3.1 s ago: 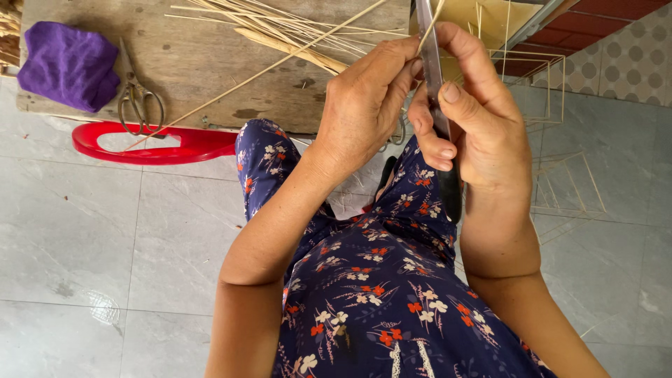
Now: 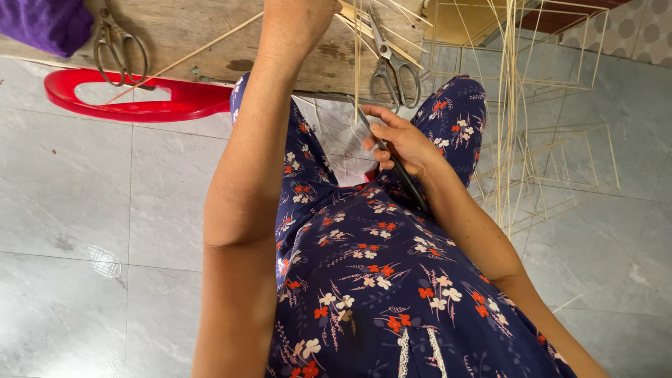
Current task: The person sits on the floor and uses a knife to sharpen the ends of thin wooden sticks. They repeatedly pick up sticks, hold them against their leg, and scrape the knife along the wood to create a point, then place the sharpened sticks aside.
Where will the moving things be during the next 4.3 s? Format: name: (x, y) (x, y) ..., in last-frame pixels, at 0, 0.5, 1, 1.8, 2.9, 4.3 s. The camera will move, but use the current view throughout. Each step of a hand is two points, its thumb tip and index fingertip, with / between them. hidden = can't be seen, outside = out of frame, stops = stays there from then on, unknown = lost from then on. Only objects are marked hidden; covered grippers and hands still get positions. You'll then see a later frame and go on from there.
black-handled knife: (392, 160) (394, 164) (407, 165) (442, 191) (531, 168) (507, 196)
thin bamboo stick: hidden hidden hidden (305, 118) (530, 93) (511, 84)
thin curved bamboo sliver: hidden hidden hidden (288, 86) (249, 74) outside
right hand: (373, 124)/(360, 109) (373, 134)/(363, 120) (390, 135)/(379, 119) (421, 183)/(414, 183) (518, 148)/(514, 142) (503, 160)/(505, 157)

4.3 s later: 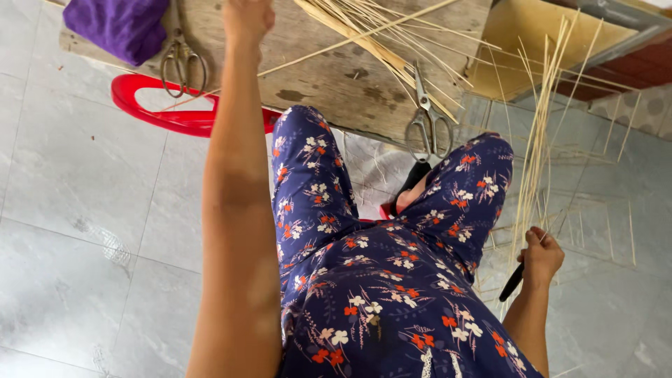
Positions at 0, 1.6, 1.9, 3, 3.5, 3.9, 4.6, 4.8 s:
black-handled knife: (528, 261) (472, 205) (509, 221) (600, 196) (558, 183) (570, 186) (513, 190) (484, 197)
thin curved bamboo sliver: (247, 13) (279, 24) stops
long bamboo stick: (320, 53) (404, 90) (411, 96) (430, 168) (390, 179) (389, 182) (454, 121) (447, 125)
left hand: (274, 9)/(271, 17) outside (360, 30)/(354, 36) (312, 154)/(314, 159) (491, 178)/(488, 167) (483, 176)/(481, 170) (514, 117)/(510, 109) (526, 99)/(522, 100)
right hand: (529, 226)/(531, 224) (457, 193)/(440, 181) (499, 199)/(493, 193) (565, 179)/(560, 181) (507, 170)/(510, 166) (515, 168)/(518, 164) (563, 190)/(510, 130) (512, 189)/(500, 127)

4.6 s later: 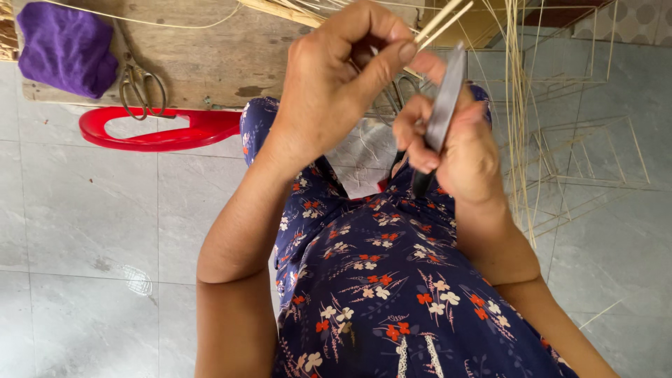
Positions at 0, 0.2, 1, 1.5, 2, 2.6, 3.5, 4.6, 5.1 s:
black-handled knife: (439, 122) (414, 137) (370, 178) (390, 162) (385, 147) (381, 163) (361, 142) (419, 109) (455, 86)
long bamboo stick: (383, 71) (378, 77) (426, 66) (395, 67) (247, 175) (258, 188) hidden (357, 80) (367, 87)
left hand: (407, 44)/(400, 37) (410, 21)/(411, 24) (462, 1)/(440, 8) (411, 96)/(412, 83) (235, 64)/(228, 59) (243, 180)/(249, 172) unknown
right hand: (479, 105)/(422, 60) (432, 121)/(411, 61) (362, 131)/(338, 120) (380, 114)/(360, 121) (376, 117)/(353, 117) (373, 136)/(353, 134) (360, 122)/(339, 63) (441, 82)/(423, 28) (491, 49)/outside

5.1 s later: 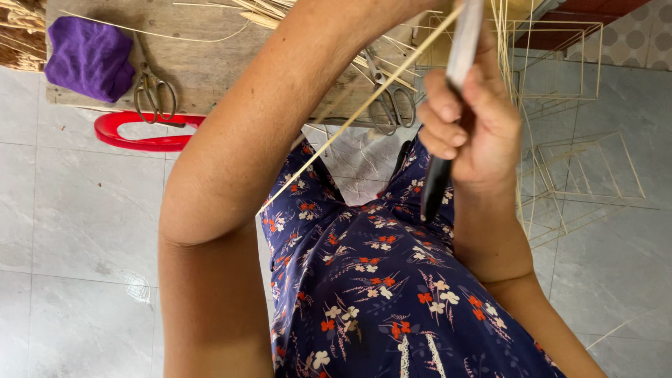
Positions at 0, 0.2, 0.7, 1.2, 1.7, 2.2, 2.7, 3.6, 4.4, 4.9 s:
black-handled knife: (449, 105) (546, 91) (605, 127) (419, 169) (429, 135) (479, 131) (454, 170) (448, 178) (463, 169) (469, 160)
long bamboo stick: (368, 103) (432, 91) (519, 84) (276, 85) (217, 113) (275, 153) (283, 154) (285, 153) (328, 127) (386, 105)
right hand: (481, 72)/(473, 22) (591, 54)/(583, 18) (651, 89)/(638, 102) (403, 130)/(399, 113) (408, 133)/(414, 125) (504, 123)/(451, 88) (473, 150)/(466, 89) (467, 162)/(454, 104) (482, 150)/(474, 95) (488, 137)/(479, 86)

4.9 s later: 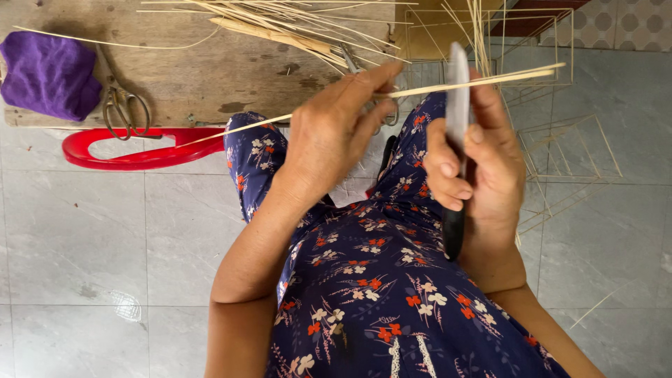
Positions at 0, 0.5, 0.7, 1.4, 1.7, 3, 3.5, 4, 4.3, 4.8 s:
black-handled knife: (456, 151) (455, 146) (457, 143) (450, 142) (478, 128) (456, 118) (442, 118) (439, 122) (428, 131) (428, 133)
long bamboo stick: (368, 99) (431, 81) (437, 75) (434, 71) (453, 63) (453, 40) (432, 31) (424, 38) (405, 43) (401, 50)
left hand: (393, 104)/(396, 75) (403, 99)/(406, 72) (407, 96)/(414, 75) (425, 90)/(427, 66) (428, 87)/(434, 65) (427, 84)/(431, 56) (408, 90)/(414, 63) (405, 104)/(408, 75) (400, 91)/(405, 79) (395, 96)/(401, 74)
right hand: (474, 126)/(461, 74) (477, 116)/(462, 62) (478, 115)/(462, 61) (470, 105)/(446, 57) (506, 93)/(480, 35) (476, 79)/(450, 45) (452, 76)/(426, 51) (445, 76)/(417, 47) (432, 88)/(404, 61) (428, 91)/(403, 61)

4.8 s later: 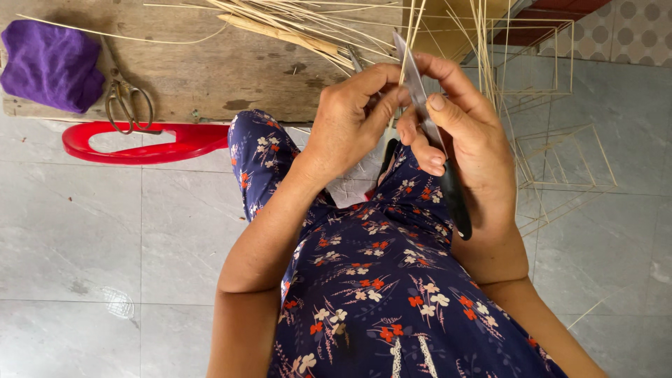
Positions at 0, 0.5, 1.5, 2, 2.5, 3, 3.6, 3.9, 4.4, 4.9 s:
black-handled knife: (433, 134) (431, 137) (387, 144) (386, 191) (415, 178) (423, 169) (430, 174) (414, 188) (421, 190) (419, 201)
long bamboo stick: (407, 50) (405, 62) (358, 88) (327, 91) (332, 107) (343, 105) (337, 113) (342, 118) (356, 132) (342, 135)
left hand: (400, 96)/(406, 74) (394, 113)/(400, 85) (345, 94)/(357, 72) (336, 87)/(342, 86) (346, 108)/(348, 100) (345, 114)/(345, 104) (329, 112)/(331, 106) (335, 103)/(342, 97) (306, 93)/(284, 87) (313, 95)/(320, 83)
right hand: (435, 91)/(409, 61) (434, 95)/(409, 63) (379, 122)/(365, 107) (367, 161)/(357, 153) (392, 147)/(387, 140) (395, 149)/(398, 152) (406, 165)/(406, 171) (390, 183)/(394, 187) (399, 189)/(400, 196) (399, 203)/(403, 207)

